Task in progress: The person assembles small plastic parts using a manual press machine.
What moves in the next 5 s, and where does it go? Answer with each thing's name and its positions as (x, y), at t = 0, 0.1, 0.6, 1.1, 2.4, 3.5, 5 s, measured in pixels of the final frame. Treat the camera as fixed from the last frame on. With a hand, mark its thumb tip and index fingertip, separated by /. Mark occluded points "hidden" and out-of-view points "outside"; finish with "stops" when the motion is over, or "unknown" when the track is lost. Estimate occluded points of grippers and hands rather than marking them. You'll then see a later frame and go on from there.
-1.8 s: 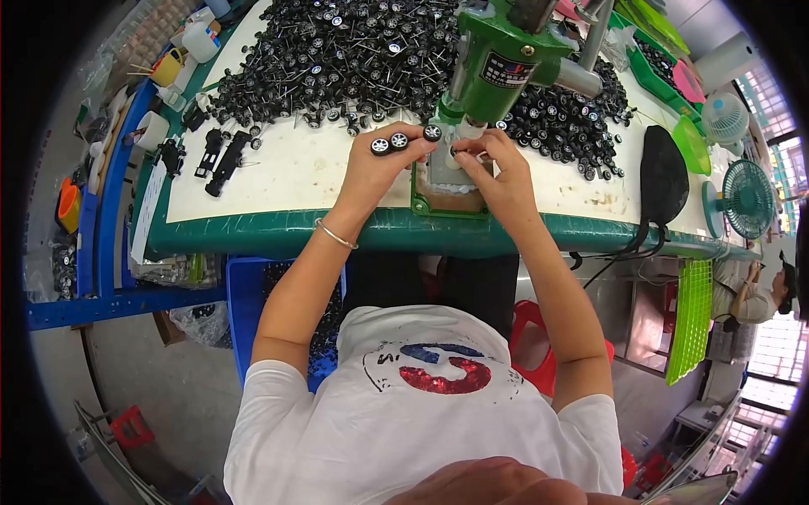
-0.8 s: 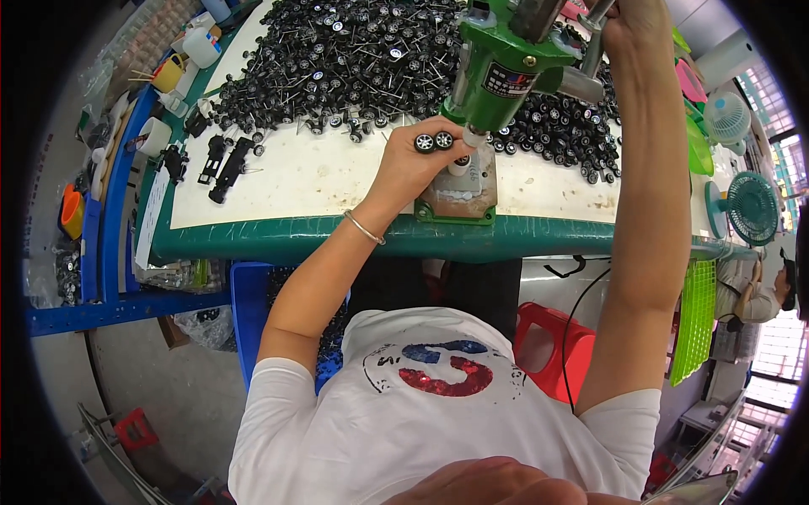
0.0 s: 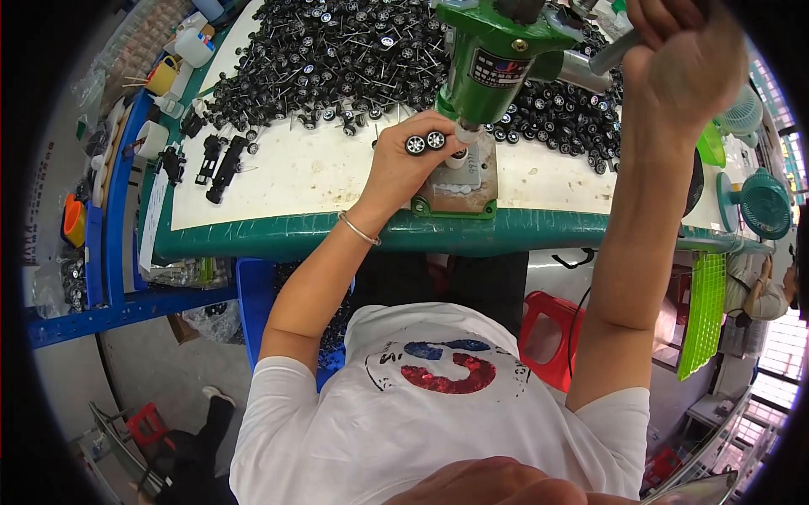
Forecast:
metal press lever: (622, 48) (633, 63) (654, 71) (601, 16) (603, 13) (613, 28) (610, 13)
bunch of toy wheels on axles: (427, 143) (428, 147) (437, 144) (388, 117) (416, 136) (429, 132) (343, 127)
left hand: (462, 147)/(460, 137) (460, 148)/(458, 137) (467, 146)/(468, 134) (420, 118)/(414, 106) (442, 147)/(445, 140) (464, 146)/(461, 135) (376, 117)/(375, 116)

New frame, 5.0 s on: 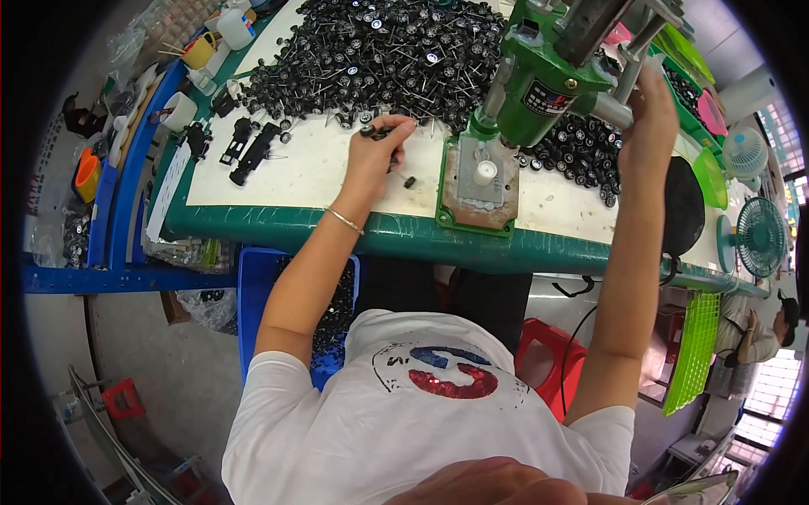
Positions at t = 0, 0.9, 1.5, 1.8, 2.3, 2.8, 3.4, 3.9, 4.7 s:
bunch of toy wheels on axles: hidden hidden hidden (410, 174) (417, 147) (418, 137) (457, 146) (486, 149) (486, 155)
small black toy wheel: hidden hidden (532, 165) (536, 164) (538, 157) (486, 167) stops
left hand: (411, 127)/(409, 125) (350, 151)/(345, 131) (429, 158)/(433, 149) (407, 181)/(413, 164) (420, 160)/(417, 144) (408, 137)/(415, 126) (453, 160)/(456, 151) (491, 159)/(492, 153) (493, 162)/(495, 157)
right hand: (645, 74)/(629, 63) (537, 178)/(539, 167) (535, 178)/(538, 166) (535, 175)/(538, 163) (535, 164)/(538, 158) (490, 162)/(489, 160) (494, 157)/(489, 154) (641, 49)/(619, 37) unknown

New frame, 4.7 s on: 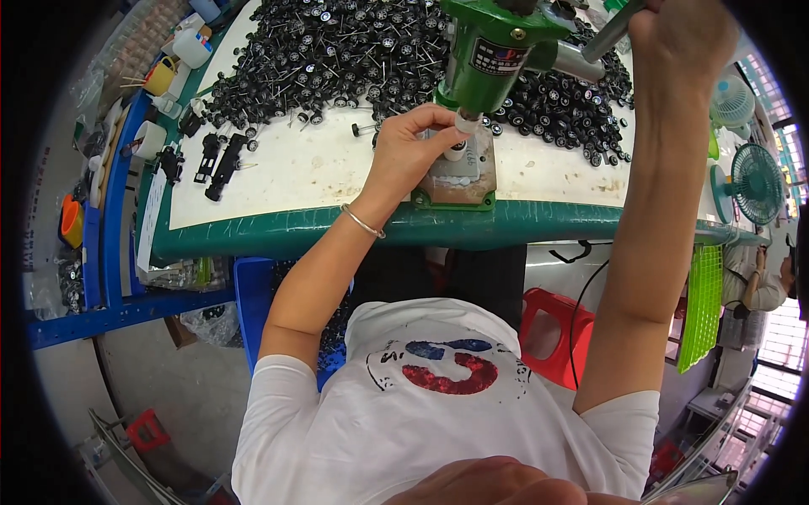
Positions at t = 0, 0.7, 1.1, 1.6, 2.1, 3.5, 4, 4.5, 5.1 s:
bunch of toy wheels on axles: (455, 129) (452, 121) (335, 130) (353, 135) (344, 116) (431, 127) (431, 130) (428, 133) (396, 120)
small black toy wheel: hidden hidden hidden (497, 126) (456, 142) (459, 145) (459, 145) (459, 145) hidden
left hand: (463, 135)/(465, 129) (459, 131)/(459, 108) (354, 134)/(350, 119) (365, 143)/(362, 135) (360, 116)/(355, 116) (464, 133)/(463, 126) (461, 135)/(462, 128) (459, 138)/(460, 128) (417, 109)/(418, 115)

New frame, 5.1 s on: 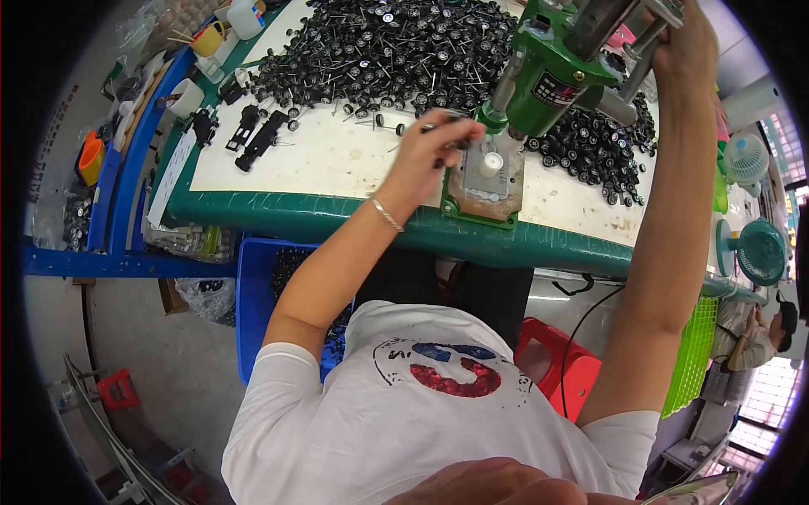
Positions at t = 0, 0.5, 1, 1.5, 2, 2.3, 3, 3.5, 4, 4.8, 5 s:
metal press lever: (643, 63) (639, 66) (639, 66) (639, 66) (639, 66) (640, 63) (672, 103) (648, 74) (641, 67) stops
bunch of toy wheels on axles: (445, 129) (390, 139) (412, 125) (465, 136) (476, 144) (480, 139) (478, 145) (481, 139) (381, 128) (400, 118) (417, 121)
small black toy wheel: hidden hidden (528, 146) (496, 159) (496, 163) (496, 163) (496, 163) (496, 163) hidden hidden hidden
left hand: (466, 122)/(465, 128) (403, 144)/(399, 140) (431, 135)/(430, 130) (481, 150)/(482, 136) (501, 159)/(502, 146) (504, 154)/(506, 141) (499, 159)/(501, 146) (502, 150)/(504, 132) (407, 138)/(404, 143) (407, 110)/(409, 108) (434, 123)/(440, 112)

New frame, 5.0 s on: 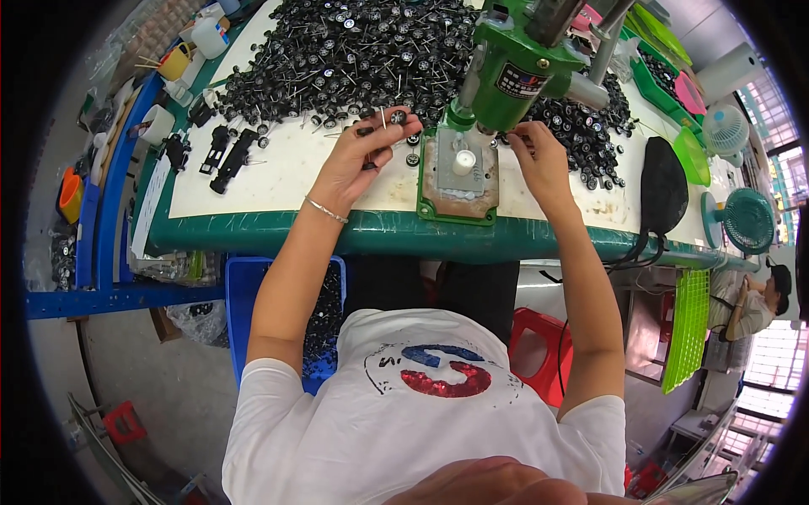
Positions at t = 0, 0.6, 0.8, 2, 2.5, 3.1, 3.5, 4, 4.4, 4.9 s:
metal press lever: (607, 44) (607, 44) (607, 44) (601, 47) (625, 71) (603, 44) stops
bunch of toy wheels on axles: (380, 128) (410, 136) (413, 136) (444, 134) (437, 131) (428, 127) (236, 228) hidden hidden hidden
small black toy wheel: (506, 136) (468, 152) (463, 159) (466, 159) (466, 159) (446, 153) hidden hidden hidden hidden
small black toy wheel: hidden hidden hidden hidden hidden hidden hidden hidden (499, 145) (471, 153)
left hand: (397, 127)/(403, 115) (429, 149)/(426, 146) (432, 149)/(434, 144) (470, 150)/(469, 137) unknown
right hand: (509, 138)/(512, 135) (475, 155)/(473, 140) (472, 170)/(468, 158) outside unknown

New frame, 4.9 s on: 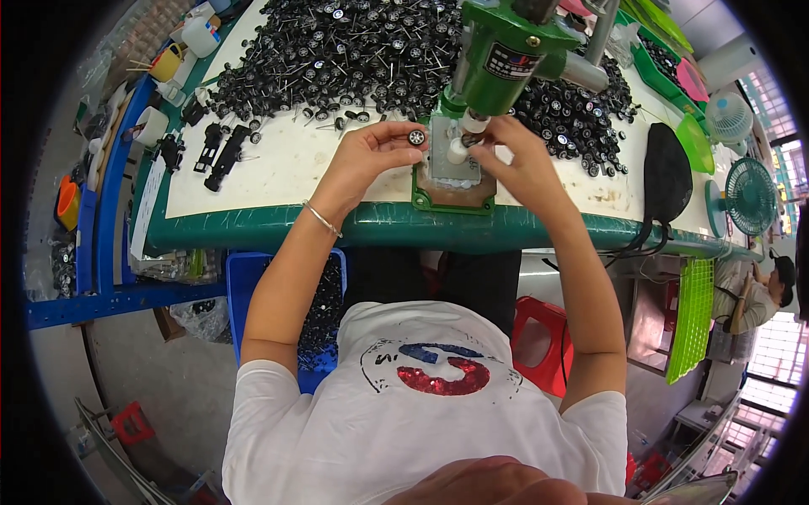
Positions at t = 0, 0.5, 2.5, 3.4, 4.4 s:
bunch of toy wheels on axles: (416, 138) (435, 128) (458, 121) (361, 104) (417, 122)
left hand: (416, 147)/(419, 131) (433, 140)/(436, 124) (458, 130)/(460, 112) (378, 103)/(380, 95) (435, 136)/(437, 131)

